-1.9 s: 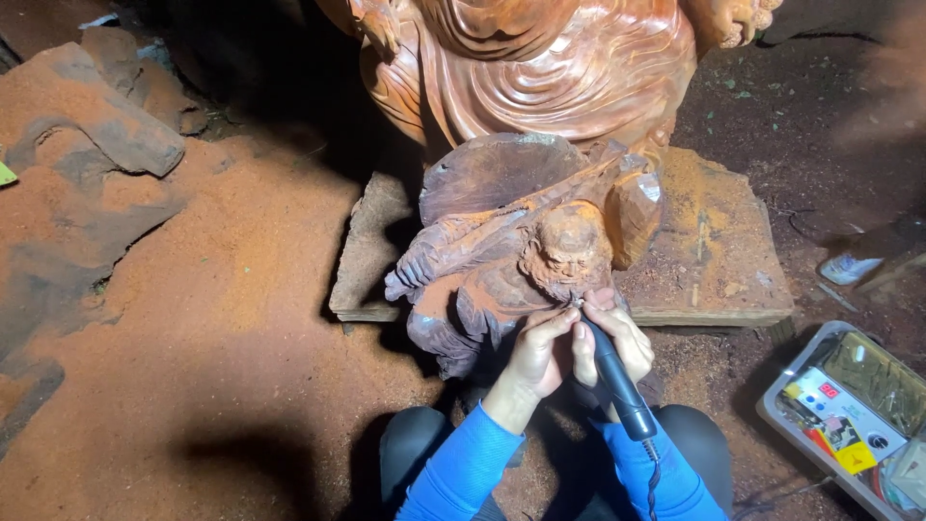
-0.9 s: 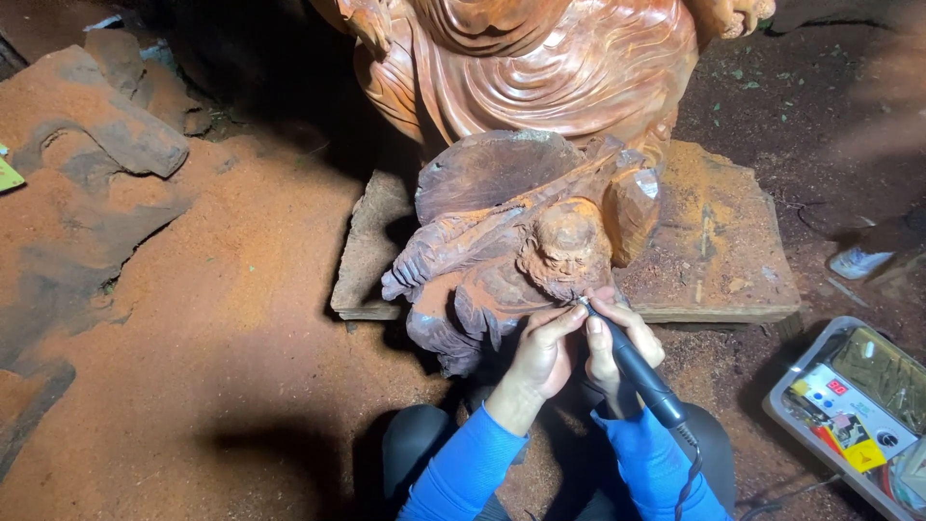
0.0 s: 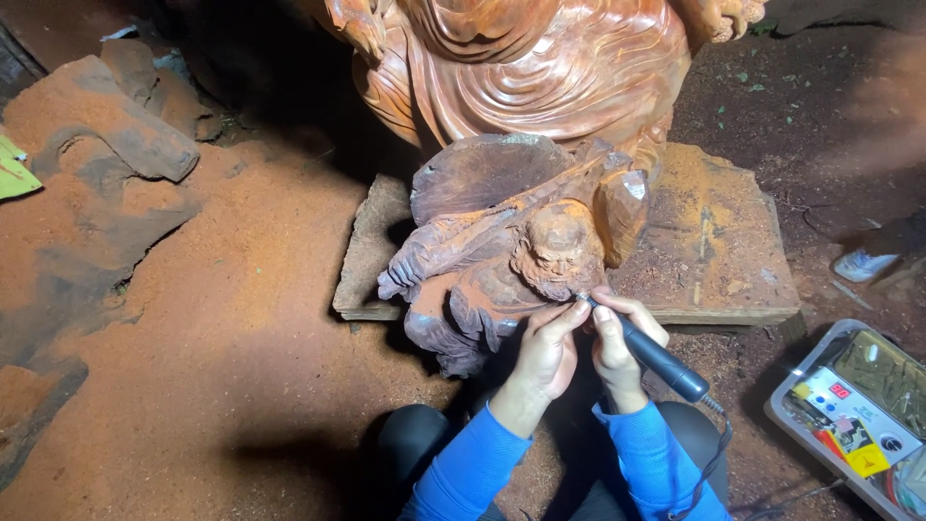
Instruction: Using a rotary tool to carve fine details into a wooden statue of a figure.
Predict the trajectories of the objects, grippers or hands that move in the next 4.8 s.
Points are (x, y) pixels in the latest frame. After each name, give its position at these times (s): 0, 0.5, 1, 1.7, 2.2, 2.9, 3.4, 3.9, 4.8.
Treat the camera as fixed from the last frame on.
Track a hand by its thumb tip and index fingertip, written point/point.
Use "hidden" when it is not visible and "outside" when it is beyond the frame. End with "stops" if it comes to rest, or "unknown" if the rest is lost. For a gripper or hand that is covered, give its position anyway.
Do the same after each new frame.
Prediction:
black corded rotary tool: (651, 353) (653, 349) (678, 342) (660, 343) (676, 335) (653, 347) (651, 356) (603, 375) (566, 365)
left hand: (598, 295)/(601, 294) (598, 295)/(602, 289) (613, 299)/(621, 285) (601, 283)/(608, 281) (611, 289)/(618, 290) (599, 289)/(608, 281) (601, 296)/(610, 304) (593, 291)/(600, 311) (559, 289)/(563, 310)
right hand: (605, 301)/(604, 293) (608, 302)/(606, 289) (639, 325)/(620, 296) (615, 311)/(606, 290) (637, 309)/(624, 283) (607, 311)/(602, 291) (606, 329)/(597, 299) (574, 339)/(586, 308) (542, 344)/(556, 307)

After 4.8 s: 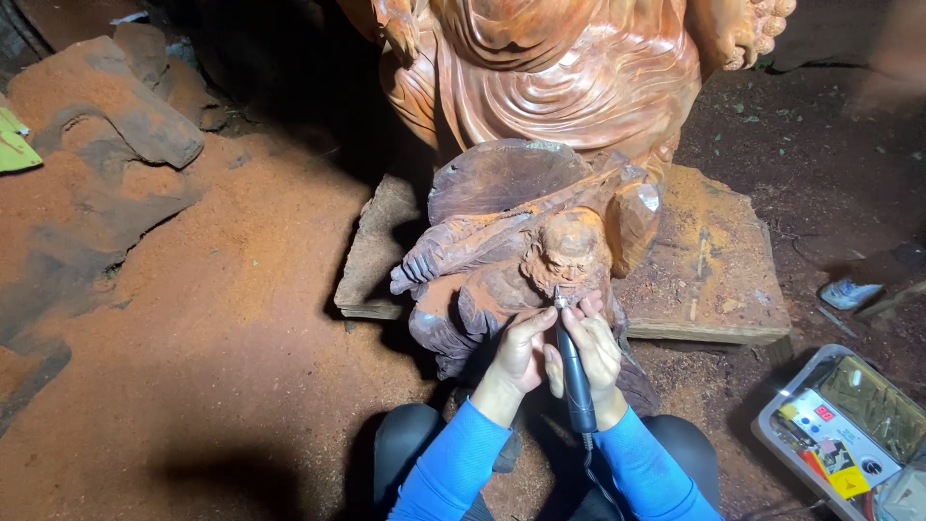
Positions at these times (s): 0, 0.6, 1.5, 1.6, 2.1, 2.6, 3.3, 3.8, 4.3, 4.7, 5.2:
black corded rotary tool: (573, 369) (608, 375) (608, 365) (609, 363) (620, 361) (622, 356) (625, 359) (645, 365) (609, 369) (614, 368) (608, 364)
left hand: (575, 292)/(579, 313) (579, 296)/(585, 311) (560, 281)/(552, 308) (564, 281)/(551, 308) (568, 285)/(555, 309) (567, 285)/(561, 306) (574, 291)/(575, 303) (598, 304)/(607, 312) (611, 287)/(610, 309) (608, 283)/(609, 304) (493, 282)/(495, 295)
right hand: (550, 348)/(566, 312) (566, 331)/(573, 310) (564, 315)/(568, 298) (566, 314)/(569, 298) (574, 317)/(576, 297) (575, 310)/(576, 293) (581, 313)/(582, 294) (603, 330)/(600, 307) (581, 333)/(599, 303) (586, 331)/(600, 300) (582, 339)/(598, 300)

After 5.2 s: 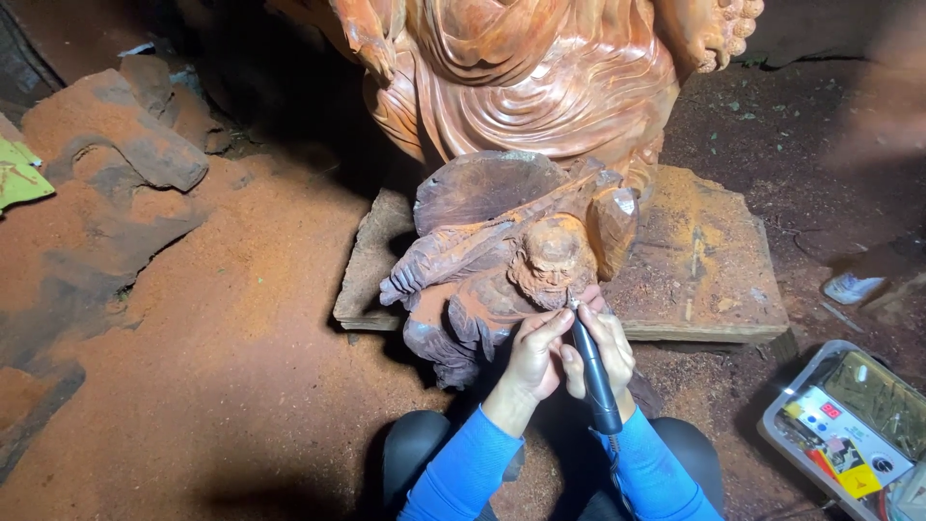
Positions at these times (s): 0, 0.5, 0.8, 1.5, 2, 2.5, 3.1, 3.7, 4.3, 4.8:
black corded rotary tool: (593, 372) (588, 376) (592, 379) (593, 402) (641, 390) (662, 348) (657, 349) (654, 351) (657, 350) (665, 345)
left hand: (481, 294)/(483, 307) (465, 308)/(469, 320) (578, 296)/(588, 313) (566, 321)/(573, 336) (595, 326)/(606, 309) (603, 291)/(608, 306) (604, 288)/(608, 295) stops
right hand: (567, 349)/(582, 309) (558, 350)/(575, 311) (563, 353)/(576, 312) (555, 375)/(561, 335) (606, 380)/(611, 331) (625, 320)/(616, 299) (618, 316)/(611, 299) (611, 314)/(607, 300) (615, 312)/(611, 297) (622, 312)/(618, 293)

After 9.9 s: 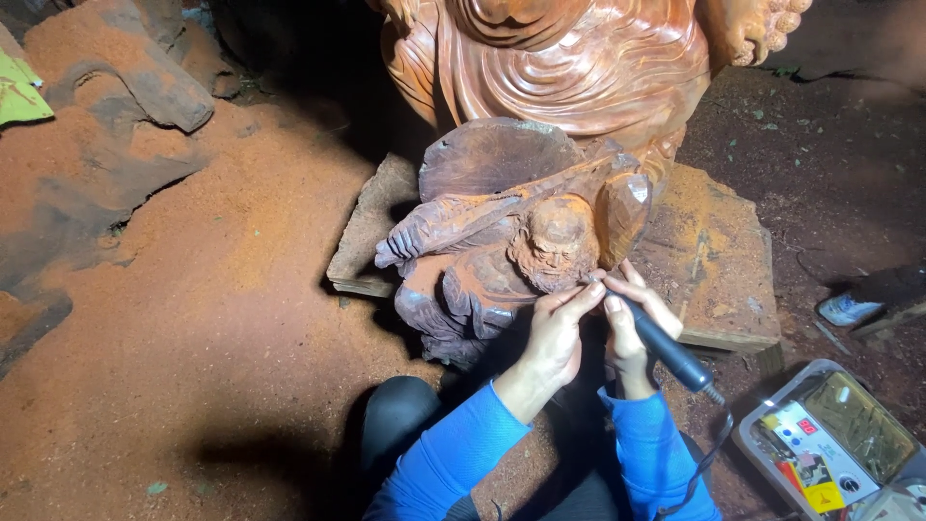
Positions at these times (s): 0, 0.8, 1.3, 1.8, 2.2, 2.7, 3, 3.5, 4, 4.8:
black corded rotary tool: (658, 340) (649, 340) (642, 347) (646, 350) (641, 345) (636, 352) stops
left hand: (607, 279)/(611, 284) (602, 281)/(604, 277) (600, 284)/(605, 283) (601, 290)/(606, 286) (598, 287)/(603, 282) (593, 293)/(599, 280) stops
right hand: (611, 296)/(610, 280) (604, 300)/(606, 286) (596, 305)/(599, 291) (604, 309)/(602, 292) (600, 305)/(599, 291) (594, 309)/(593, 293) (593, 309)/(592, 293) stops

